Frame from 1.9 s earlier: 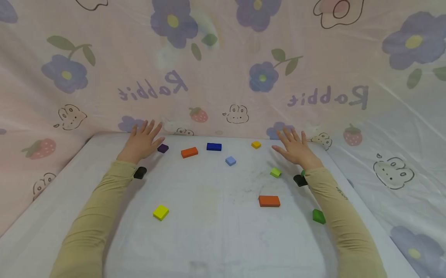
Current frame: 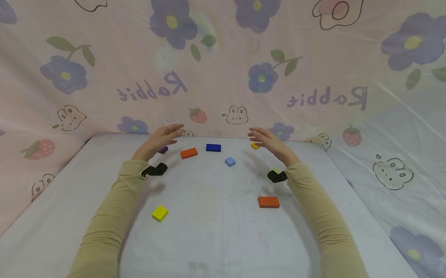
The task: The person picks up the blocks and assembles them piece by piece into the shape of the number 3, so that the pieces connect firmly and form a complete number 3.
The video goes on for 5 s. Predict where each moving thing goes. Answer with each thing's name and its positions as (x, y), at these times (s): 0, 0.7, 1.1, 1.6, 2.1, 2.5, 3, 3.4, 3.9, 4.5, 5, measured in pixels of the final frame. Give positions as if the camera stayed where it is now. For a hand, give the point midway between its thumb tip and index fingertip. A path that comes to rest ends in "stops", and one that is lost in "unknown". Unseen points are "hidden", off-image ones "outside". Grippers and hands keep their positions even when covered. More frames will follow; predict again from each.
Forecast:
orange rectangular block: (189, 154) (189, 154) (189, 154) (189, 154) (189, 153) (189, 153) (189, 153) (189, 153) (190, 153) (196, 155) (202, 161)
left hand: (184, 129) (187, 138) (189, 142) (189, 147) (189, 152) (189, 154) (189, 154) (189, 154) (189, 154) (195, 156) (201, 162)
right hand: (253, 132) (240, 144) (235, 150) (230, 154) (229, 157) (232, 160) (231, 161) stops

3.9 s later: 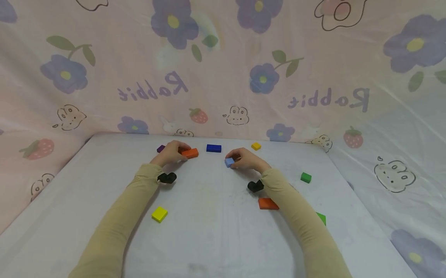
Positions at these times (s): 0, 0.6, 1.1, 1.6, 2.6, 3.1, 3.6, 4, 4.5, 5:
orange rectangular block: (190, 154) (197, 156) (203, 162) (206, 168) (209, 173) stops
light blue square block: (229, 161) (231, 160) (231, 163) (226, 169) (223, 173) stops
left hand: (190, 155) (195, 157) (201, 163) (206, 170) (210, 174) (210, 175) (210, 175) (211, 175) (207, 171) (206, 171)
right hand: (230, 164) (232, 163) (231, 165) (226, 172) (223, 175) (223, 175) (223, 175) (223, 175) (229, 167) (238, 158)

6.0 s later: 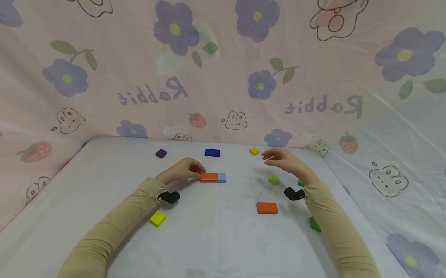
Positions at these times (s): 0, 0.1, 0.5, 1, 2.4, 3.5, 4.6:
lime green square block: (274, 179) (274, 179) (274, 179) (274, 179) (272, 176) (246, 163) (226, 167)
right hand: (266, 160) (268, 161) (277, 169) (278, 176) (275, 178) (249, 164) (228, 167)

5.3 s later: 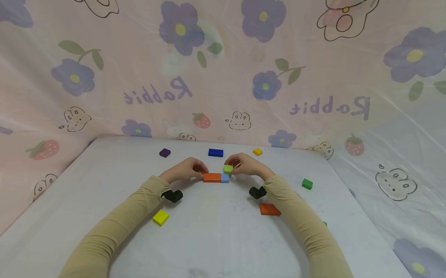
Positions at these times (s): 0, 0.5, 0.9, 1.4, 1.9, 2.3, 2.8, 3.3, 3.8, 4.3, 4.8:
right hand: (230, 169) (229, 169) (229, 171) (229, 171) (229, 171) (229, 171) (234, 166) (259, 164) (296, 172) (321, 194) (322, 216)

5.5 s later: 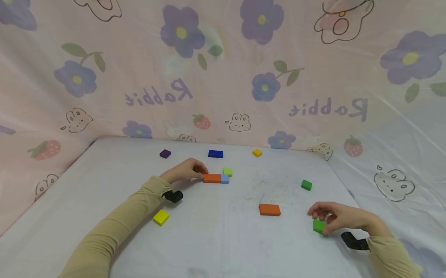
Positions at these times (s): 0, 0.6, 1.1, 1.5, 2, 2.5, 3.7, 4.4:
green square block: (319, 227) (319, 224) (314, 217) (305, 199) (288, 183) (270, 175) (237, 180) (231, 187)
right hand: (320, 223) (321, 224) (318, 218) (307, 199) (290, 184) (272, 177) (238, 181) (232, 188)

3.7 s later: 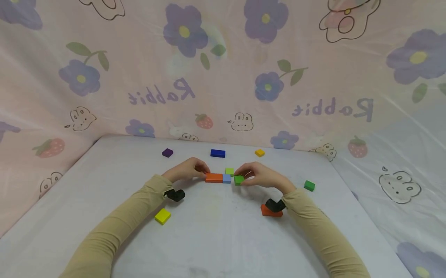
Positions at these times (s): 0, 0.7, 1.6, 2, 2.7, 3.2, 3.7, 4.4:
green square block: (239, 180) (234, 187) stops
right hand: (240, 181) (234, 188) (235, 188) (237, 187) (236, 187) (237, 183) (253, 169) (282, 164)

